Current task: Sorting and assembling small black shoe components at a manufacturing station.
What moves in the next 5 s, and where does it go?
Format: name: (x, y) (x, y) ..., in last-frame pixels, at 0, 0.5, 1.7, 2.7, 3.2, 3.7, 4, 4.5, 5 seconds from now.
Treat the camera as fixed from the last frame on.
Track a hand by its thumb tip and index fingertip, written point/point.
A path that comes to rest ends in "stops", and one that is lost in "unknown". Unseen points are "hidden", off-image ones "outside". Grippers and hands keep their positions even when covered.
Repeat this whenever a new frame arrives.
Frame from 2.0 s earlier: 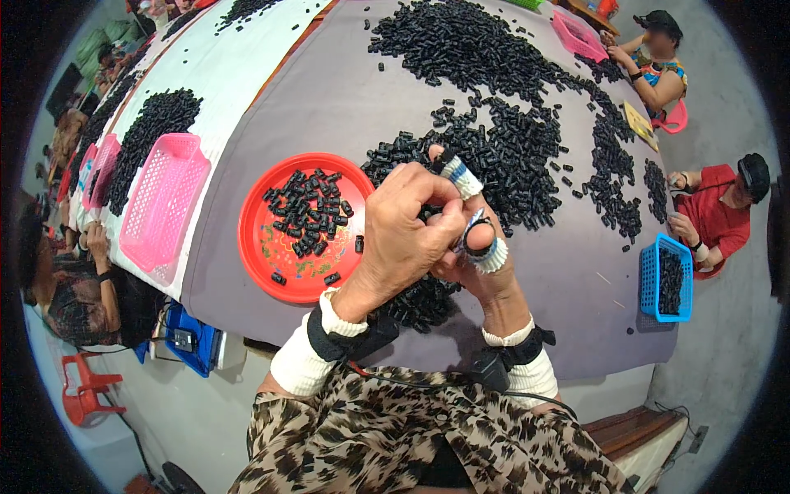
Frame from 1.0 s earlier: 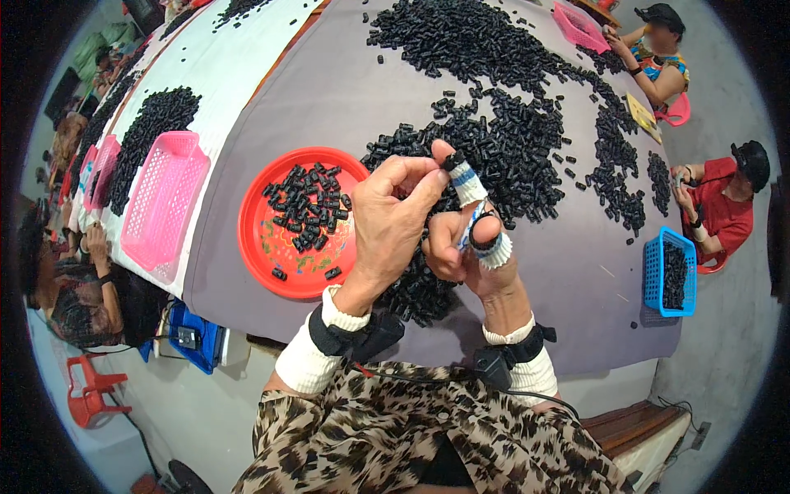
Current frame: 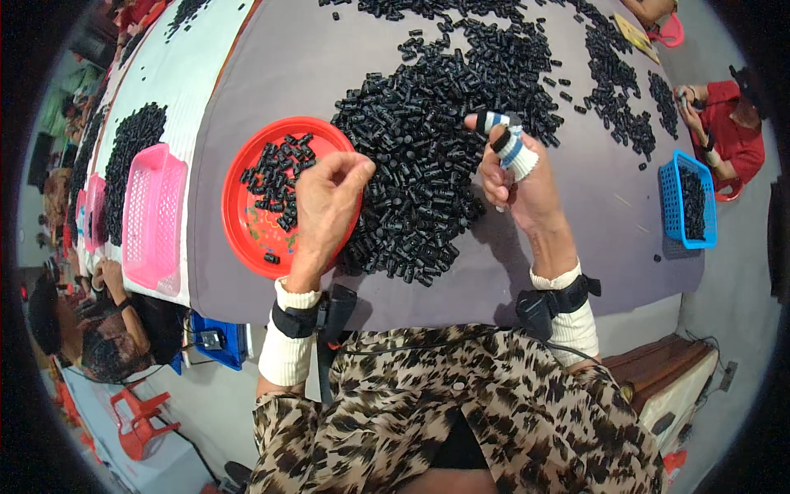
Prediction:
small trimming knife with wrapped handle: (509, 133) (502, 150) (427, 119) (403, 76) (412, 88) (420, 83) (418, 84) (412, 89) (402, 109)
small black cylindrical component: hidden hidden (384, 152) (360, 101) (375, 103) (376, 109) (373, 111) (372, 111) (377, 123)
left hand: (368, 165)/(366, 164) (442, 214)/(434, 195) (365, 148)/(374, 137) (334, 101)/(352, 67) (361, 108)/(370, 74) (345, 103)/(376, 75) (348, 115)/(373, 76) (353, 115)/(370, 79) (360, 120)/(375, 84)
right hand: (497, 135)/(475, 130) (491, 162)/(475, 167) (396, 157)/(401, 141) (365, 129)/(398, 90) (381, 134)/(410, 105) (393, 124)/(417, 96) (390, 132)/(414, 100) (386, 128)/(414, 105) (382, 164)/(400, 124)

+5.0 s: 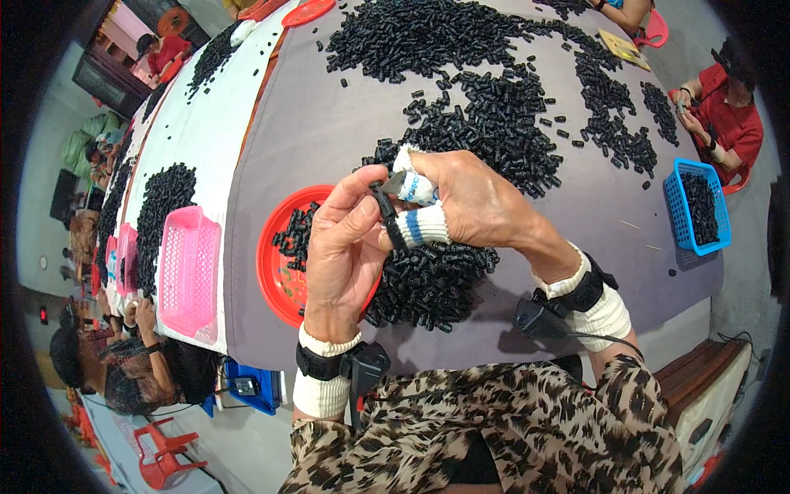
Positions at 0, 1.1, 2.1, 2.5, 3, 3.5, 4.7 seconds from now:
small trimming knife with wrapped handle: (402, 184) (407, 201) (412, 194) (414, 194) (415, 199) (420, 192) (416, 201)
small black cylindrical component: (383, 200) (395, 207) (396, 207) (397, 208) (401, 211) (397, 209) (402, 216)
left hand: (368, 200)/(378, 165) (381, 198)/(395, 175) (374, 200)/(392, 172) (379, 202)/(394, 177) stops
right hand: (390, 234)/(403, 196) (398, 238)/(416, 203) (403, 240)/(428, 208) (401, 237)/(427, 208) (404, 244)/(424, 208) (401, 243)/(415, 211) (403, 244)/(426, 215)

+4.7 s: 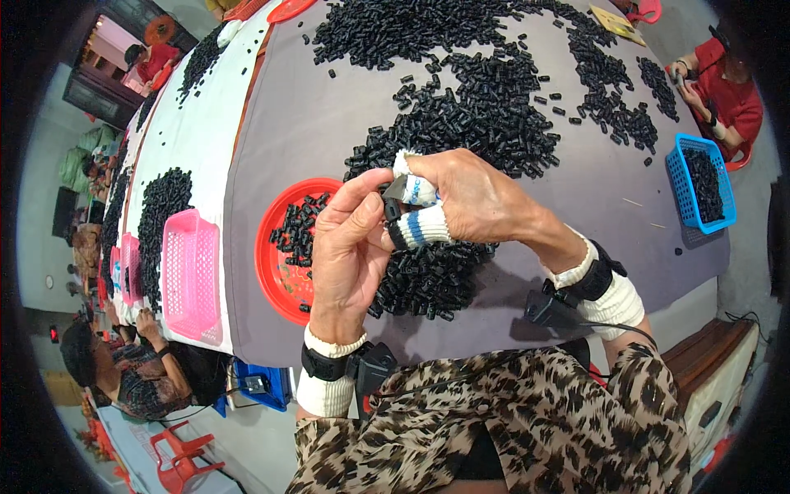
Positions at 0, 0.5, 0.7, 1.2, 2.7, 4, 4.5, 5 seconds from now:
small trimming knife with wrapped handle: (404, 189) (404, 187) (402, 187) (404, 191) (468, 161) (436, 169) (402, 169) (403, 163)
small black cylindrical component: hidden hidden hidden hidden hidden (399, 202) (369, 195) (361, 194)
left hand: (365, 199)/(381, 169) (366, 196)/(381, 170) (364, 197)/(379, 171) (366, 202)/(379, 174) (339, 220)/(339, 209) (394, 212)/(392, 196) (356, 197)/(354, 168) (343, 197)/(352, 163)
right hand: (392, 235)/(416, 202) (394, 230)/(414, 199) (392, 231)/(416, 201) (391, 235)/(417, 202) (457, 188)/(456, 178) (421, 204)/(425, 187) (384, 208)/(389, 191) (379, 212)/(389, 173)

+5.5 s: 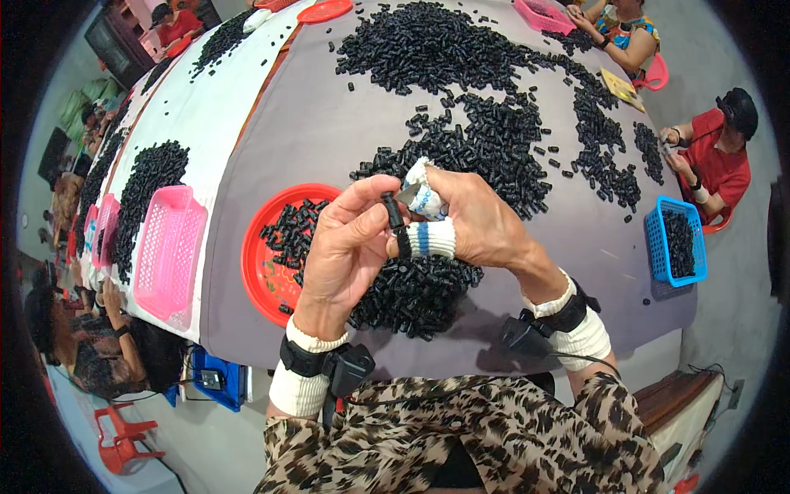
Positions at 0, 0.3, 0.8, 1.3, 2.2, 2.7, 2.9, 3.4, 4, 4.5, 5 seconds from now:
small trimming knife with wrapped handle: (415, 195) (413, 200) (416, 203) (425, 200) (424, 200) (425, 197) (427, 195) (421, 206) (419, 211) (419, 212) (418, 219)
small black cylindrical component: (393, 211) (397, 213) (404, 215) (404, 210) (407, 216) (401, 209) (404, 215) (403, 218) (406, 224) stops
left hand: (376, 210)/(390, 181) (382, 210)/(396, 182) (388, 207)/(402, 181) (391, 207)/(402, 181) (391, 210)/(405, 186) (394, 211)/(402, 184) (393, 204)/(406, 185) (388, 204)/(403, 185) (390, 211)/(404, 194) stops
right hand: (395, 245)/(411, 208) (398, 240)/(421, 205) (406, 242)/(422, 211) (411, 241)/(423, 223) (410, 241)/(426, 222) (411, 239)/(424, 214) (409, 237)/(426, 214) (412, 242)/(430, 220) (410, 247)/(427, 226) (408, 248)/(425, 226) (410, 249)/(422, 233)

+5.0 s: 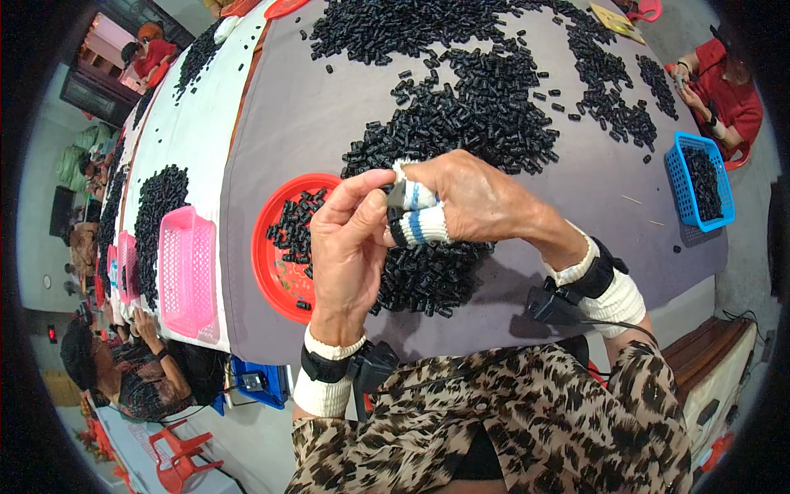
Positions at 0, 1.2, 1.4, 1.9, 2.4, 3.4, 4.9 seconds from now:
small trimming knife with wrapped handle: (404, 195) (407, 191) (408, 187) (407, 192) (413, 185) (437, 188) (424, 201)
small black cylindrical component: (393, 206) (390, 202) (392, 204) (394, 207) (391, 201) (410, 214) (410, 221)
left hand: (373, 189)/(384, 170) (366, 194)/(381, 169) (366, 194)/(381, 169) (372, 201)/(383, 177) (368, 190)/(385, 167) (389, 202)/(406, 177) (391, 226)/(404, 177)
right hand: (397, 232)/(412, 209) (397, 235)/(421, 203) (396, 233)/(422, 200) (399, 234)/(425, 203) (397, 232)/(419, 201) (415, 246)/(436, 204) (417, 247)/(441, 212)

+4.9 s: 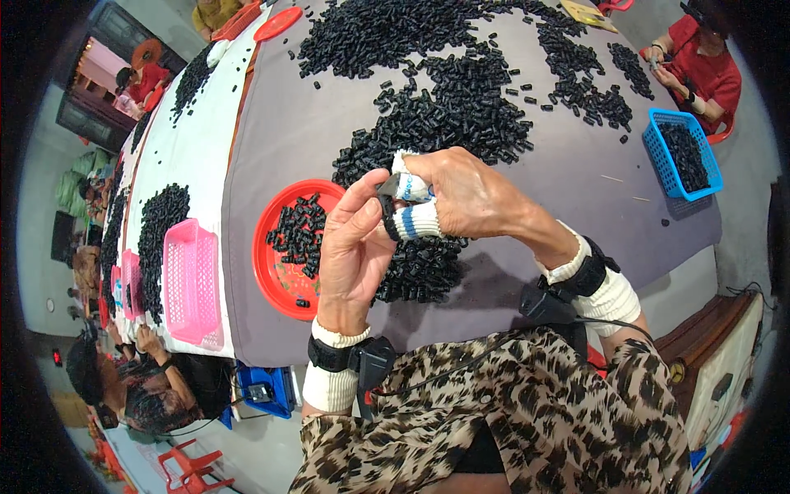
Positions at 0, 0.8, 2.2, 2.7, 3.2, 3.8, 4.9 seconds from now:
small trimming knife with wrapped handle: (396, 185) (408, 192) (403, 191) (399, 197) (403, 188) (395, 180) (470, 175)
left hand: (367, 207)/(379, 167) (375, 205)/(389, 171) (371, 202)/(377, 176) (370, 204)/(374, 181) (370, 200)/(374, 180) (376, 190)/(375, 176) (437, 226)/(435, 215)
right hand: (391, 224)/(414, 195) (401, 229)/(423, 200) (397, 227)/(415, 199) (391, 233)/(413, 199) (392, 232)/(413, 198) (383, 223)/(401, 196) (457, 197)/(476, 196)

